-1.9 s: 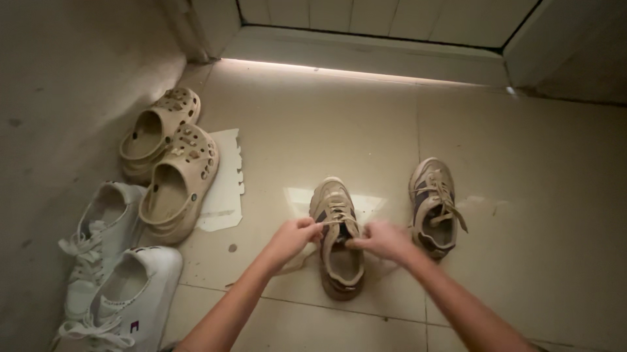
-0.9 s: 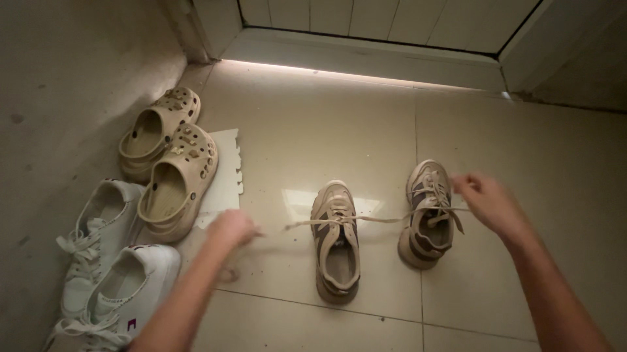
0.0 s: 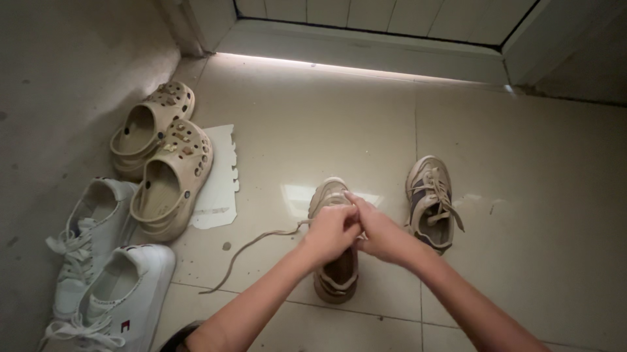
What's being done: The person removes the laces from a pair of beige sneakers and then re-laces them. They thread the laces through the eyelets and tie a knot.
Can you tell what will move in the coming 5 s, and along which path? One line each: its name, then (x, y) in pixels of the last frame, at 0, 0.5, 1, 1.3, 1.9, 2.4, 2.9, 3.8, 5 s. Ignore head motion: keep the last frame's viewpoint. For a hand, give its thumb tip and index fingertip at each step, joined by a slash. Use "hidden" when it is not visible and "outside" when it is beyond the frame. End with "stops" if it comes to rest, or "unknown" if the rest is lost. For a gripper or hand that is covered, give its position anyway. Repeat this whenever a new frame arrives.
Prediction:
beige shoelace: (299, 227) (352, 216) (349, 219) (350, 221) (346, 218) (345, 218) (352, 219) (324, 214) (320, 219)
left hand: (360, 223)/(358, 219) (351, 212)/(348, 217) (338, 228)/(335, 219) (337, 232)/(339, 216) (346, 230)/(343, 228) (346, 229)/(341, 229) (343, 234)/(342, 224) (226, 172)/(229, 172) (291, 202)/(293, 211)
right hand: (351, 241)/(346, 192) (357, 213)/(361, 214) (356, 223)/(360, 220) (360, 222)/(365, 221) (356, 220)/(358, 215) (352, 222)/(354, 216) (346, 240)/(358, 246) (348, 238)/(359, 236) (312, 245)/(325, 196)

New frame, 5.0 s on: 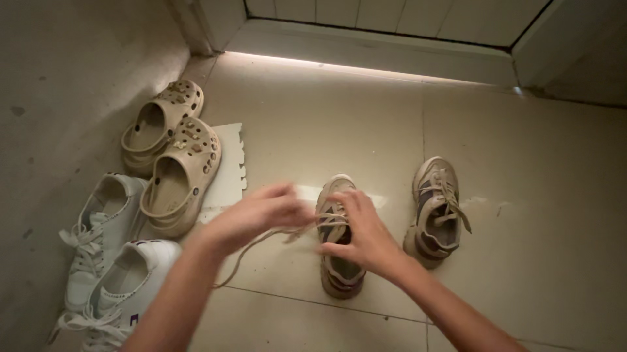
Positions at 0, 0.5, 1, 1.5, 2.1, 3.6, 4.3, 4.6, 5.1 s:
beige shoelace: (327, 218) (347, 213) (342, 215) (342, 215) (340, 212) (339, 213) (338, 212) (340, 212) (350, 219)
left hand: (299, 200)/(301, 209) (266, 222)/(260, 220) (227, 275)/(228, 275) (291, 214)/(290, 216) (328, 208)/(322, 207) (337, 221)/(335, 216) (343, 222)/(336, 214) stops
right hand: (319, 244)/(333, 196) (519, 115)/(503, 147) (445, 206)/(452, 214) (391, 209)/(394, 202) (345, 227)/(346, 221) (343, 229)/(345, 222) (348, 224)/(349, 220) (349, 220)/(351, 220) (383, 219)/(383, 219)

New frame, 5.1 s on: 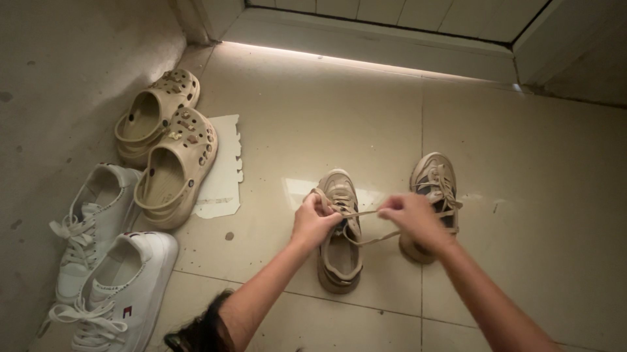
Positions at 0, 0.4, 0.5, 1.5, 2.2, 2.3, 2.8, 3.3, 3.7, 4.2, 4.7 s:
left hand: (339, 215)/(328, 207) (339, 216)/(321, 205) (338, 216)/(320, 204) (332, 215)/(320, 215) (330, 206)/(332, 214) (326, 208)/(328, 217) (336, 237)/(323, 231) (331, 227)/(327, 233) (335, 222)/(331, 230) (351, 246)/(333, 249) (343, 230)/(338, 230)
right hand: (380, 213)/(380, 214) (433, 192)/(426, 199) (447, 189)/(434, 193) (385, 216)/(390, 209) (345, 222)/(346, 217) (344, 221)/(347, 216) (345, 222)/(351, 220) (360, 229)/(364, 229) (370, 234)/(376, 233) (347, 270)/(352, 279) (613, 86)/(568, 143)

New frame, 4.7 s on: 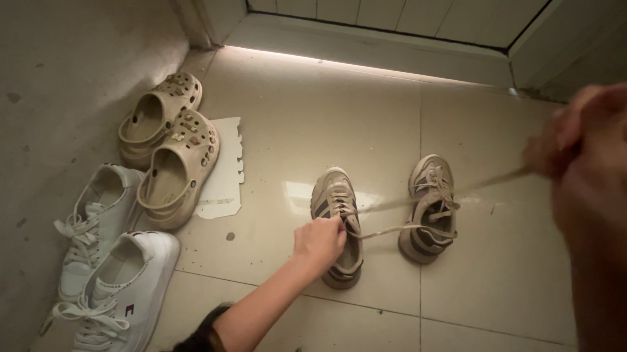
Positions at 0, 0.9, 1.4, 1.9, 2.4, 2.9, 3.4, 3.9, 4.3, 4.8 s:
beige shoelace: (350, 212) (348, 216) (348, 216) (353, 217) (351, 215) (335, 212) (329, 214) (324, 215) (324, 216) (332, 225)
left hand: (344, 231)/(339, 231) (350, 231)/(348, 230) (351, 229)/(347, 228) (348, 226)/(344, 225) (348, 223)/(343, 224) (288, 201)/(297, 209) (240, 179)/(236, 194) (158, 173)/(150, 189) (146, 173)/(140, 185) (219, 207)/(207, 216)
right hand: (607, 89)/(564, 145) (364, 218)/(360, 213) (357, 219)/(360, 216) (363, 221)/(369, 215) (351, 229)/(362, 234) (353, 227)/(364, 232) (355, 227)/(363, 229) (355, 225)/(364, 232) (354, 227)/(363, 234) (352, 243)/(370, 233)

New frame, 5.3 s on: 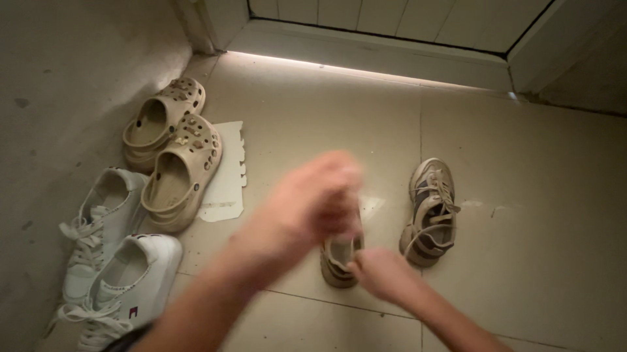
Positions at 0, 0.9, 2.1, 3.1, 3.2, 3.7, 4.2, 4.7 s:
beige shoelace: (353, 250) (366, 297) (345, 213) (340, 217) (337, 218) (332, 192) (334, 209) (335, 209)
left hand: (349, 178)/(349, 192) (416, 195)/(407, 191) (340, 251)/(343, 245) (316, 194)/(312, 189) (318, 186)/(314, 180) (313, 159)/(313, 154) (331, 219)/(328, 215) (332, 221)/(329, 217)
right hand: (351, 267)/(361, 271) (344, 218)/(338, 210) (365, 164)/(354, 168) (354, 224)/(351, 220) (341, 242)/(334, 223) (332, 197)/(331, 177) (347, 227)/(345, 222) (343, 226)/(345, 221)

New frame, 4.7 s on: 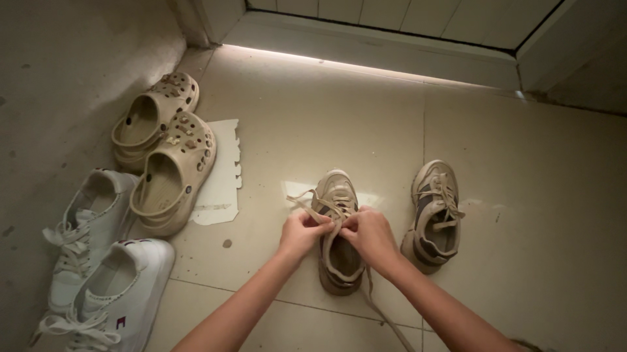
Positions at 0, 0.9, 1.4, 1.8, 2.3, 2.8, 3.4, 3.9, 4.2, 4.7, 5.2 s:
beige shoelace: (334, 212) (336, 212) (340, 216) (347, 222) (354, 225) (359, 224) (342, 209) (334, 217) (337, 215) (333, 215) (339, 212)
left hand: (331, 225)/(327, 220) (339, 245)/(332, 219) (336, 231)/(324, 212) (333, 230)/(322, 213) (330, 227)/(322, 213) (346, 234)/(339, 208) (327, 186)/(336, 207) (238, 203)/(251, 213) (298, 221)/(300, 213) (345, 232)/(352, 241) (350, 222)/(349, 229)
right hand: (342, 230)/(344, 226) (345, 226)/(346, 224) (351, 228)/(350, 225) (410, 209)/(409, 218) (535, 194)/(534, 210) (515, 178)/(499, 192) (355, 155)/(345, 160) (349, 245)/(358, 247) (367, 206)/(373, 214) (356, 255)/(368, 244) (346, 242)/(363, 250)

